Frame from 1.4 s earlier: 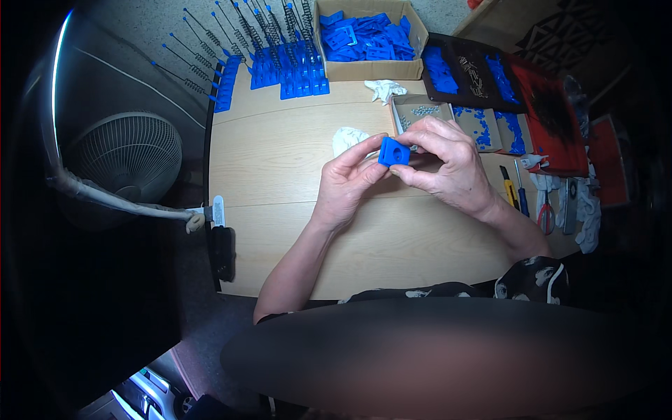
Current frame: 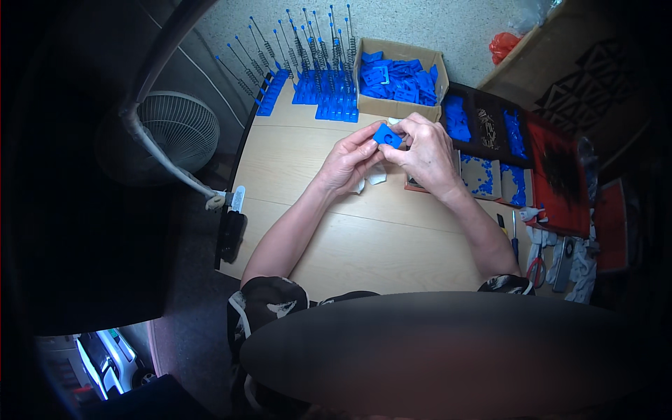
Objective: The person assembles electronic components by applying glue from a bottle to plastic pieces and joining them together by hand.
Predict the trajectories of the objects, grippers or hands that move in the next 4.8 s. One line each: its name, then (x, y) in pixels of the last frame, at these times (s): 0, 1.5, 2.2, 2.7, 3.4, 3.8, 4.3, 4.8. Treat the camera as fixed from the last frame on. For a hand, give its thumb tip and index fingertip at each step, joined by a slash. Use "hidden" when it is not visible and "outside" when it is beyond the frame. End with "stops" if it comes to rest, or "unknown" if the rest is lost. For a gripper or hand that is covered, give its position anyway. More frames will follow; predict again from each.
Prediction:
blue square plastic piece with round cutout: (387, 138) (381, 131) (389, 127) (390, 124) (384, 127) (387, 127) (390, 125) (378, 133)
right hand: (387, 151)/(396, 134) (380, 140)/(389, 127) (389, 136)/(398, 124) (392, 133)/(399, 120) (383, 136)/(392, 126) (388, 134)/(396, 122) (391, 134)/(397, 118) (377, 142)/(384, 129)

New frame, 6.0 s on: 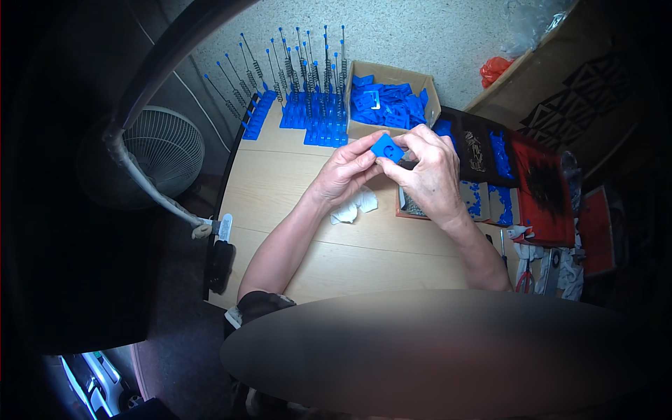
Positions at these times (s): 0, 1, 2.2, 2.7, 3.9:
blue square plastic piece with round cutout: (387, 149) (402, 140) (386, 147) (388, 150) (427, 190)
left hand: (372, 153)/(384, 134) (386, 145)/(395, 128) (372, 152)/(381, 136) (376, 152)/(385, 139) (419, 186)/(425, 176)

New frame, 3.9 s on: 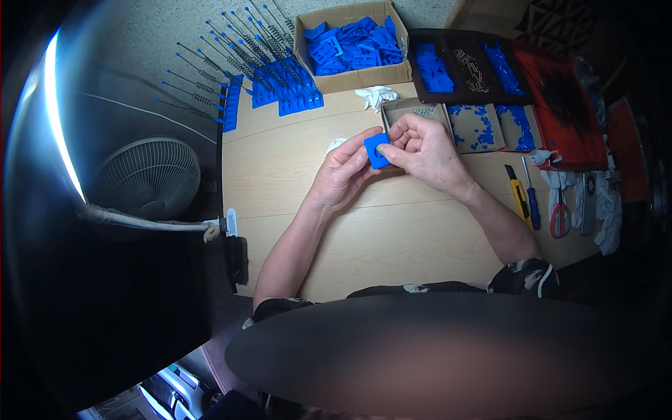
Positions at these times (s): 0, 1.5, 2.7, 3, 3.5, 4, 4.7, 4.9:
blue square plastic piece with round cutout: (379, 150) (356, 157) (349, 159) (346, 158) (344, 162) (339, 162) (347, 156) (350, 158)
left hand: (364, 149)/(377, 131) (340, 153)/(356, 138) (332, 154)/(354, 142) (328, 153)/(351, 139) (327, 160)/(350, 141) unknown
right hand: (386, 149)/(391, 142) (363, 151)/(370, 150) (359, 156)/(359, 150) (360, 155)/(358, 149) (351, 183)/(349, 166) (348, 180)/(345, 168) (374, 149)/(368, 145) (365, 159)/(364, 155)

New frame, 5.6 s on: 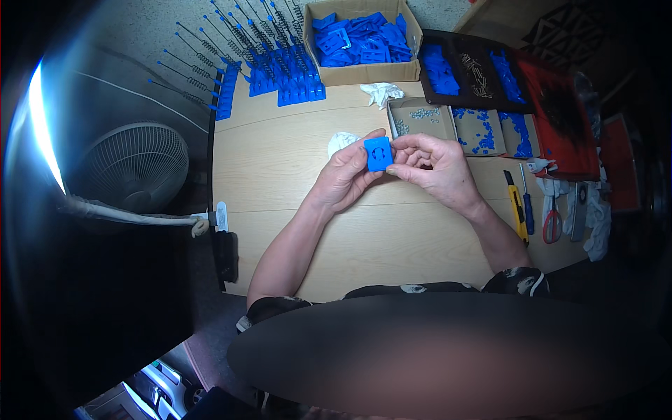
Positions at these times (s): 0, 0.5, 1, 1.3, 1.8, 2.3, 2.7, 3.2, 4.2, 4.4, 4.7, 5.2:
blue square plastic piece with round cutout: (378, 153) (368, 155) (364, 163) (365, 143) (364, 124) (363, 119) (366, 119) (365, 123) (365, 124) (366, 124) (365, 129) (361, 127)
left hand: (360, 148)/(379, 131) (347, 152)/(365, 129) (349, 163)/(357, 140) (348, 145)/(349, 128) (348, 126)/(347, 108) stops
right hand: (394, 166)/(393, 149) (386, 150)/(385, 146) (376, 164)/(382, 164) (379, 143)/(385, 144) (378, 117)/(382, 122) (380, 111)/(380, 119) (383, 114)/(381, 118) (382, 116)/(380, 121) unknown

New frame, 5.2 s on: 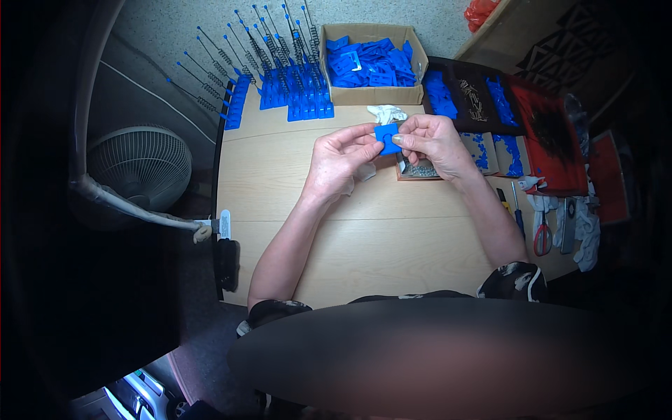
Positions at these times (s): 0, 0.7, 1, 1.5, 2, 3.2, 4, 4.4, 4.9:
blue square plastic piece with round cutout: (388, 140) (311, 135) (288, 145) (294, 148) (305, 132) (421, 167) (448, 197) (466, 163) (450, 150)
left hand: (380, 146)/(376, 128) (302, 151)/(296, 120) (275, 163)/(272, 127) (279, 163)/(278, 132) (293, 143)/(295, 122) (404, 182)/(403, 153) (440, 200)/(436, 177) (455, 168)/(445, 142) (441, 151)/(431, 123)
right hand: (398, 139)/(401, 136) (329, 134)/(338, 129) (301, 142)/(314, 136) (299, 145)/(311, 140) (310, 128)/(323, 126) (432, 166)/(438, 164) (460, 197)/(464, 195) (478, 180)/(475, 180) (477, 162)/(474, 150)

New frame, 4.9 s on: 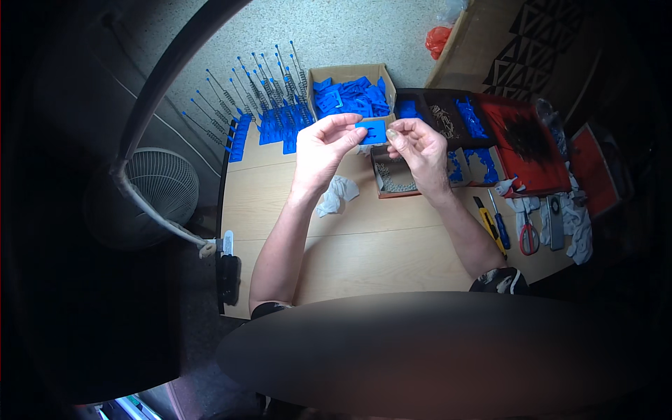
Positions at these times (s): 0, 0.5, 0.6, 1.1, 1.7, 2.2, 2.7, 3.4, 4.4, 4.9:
blue square plastic piece with round cutout: (372, 132) (380, 134) (381, 135) (379, 135) (367, 113) (351, 122) (350, 127) (366, 125) (397, 123) (385, 128)
left hand: (363, 132)/(359, 119) (375, 143)/(370, 129) (374, 143)/(371, 131) (371, 142)/(369, 133) (361, 119)/(353, 107) (346, 126)/(341, 111) (345, 131)/(339, 111) (358, 126)/(356, 116) (390, 132)/(384, 122) (373, 126)/(370, 115)
right hand: (390, 136)/(390, 131) (389, 137)/(394, 132) (389, 138)/(394, 133) (387, 137)/(392, 134) (377, 120)/(381, 118) (366, 124)/(363, 121) (360, 127)/(360, 125) (374, 128)/(378, 125) (410, 127)/(409, 129) (407, 132)/(402, 133)

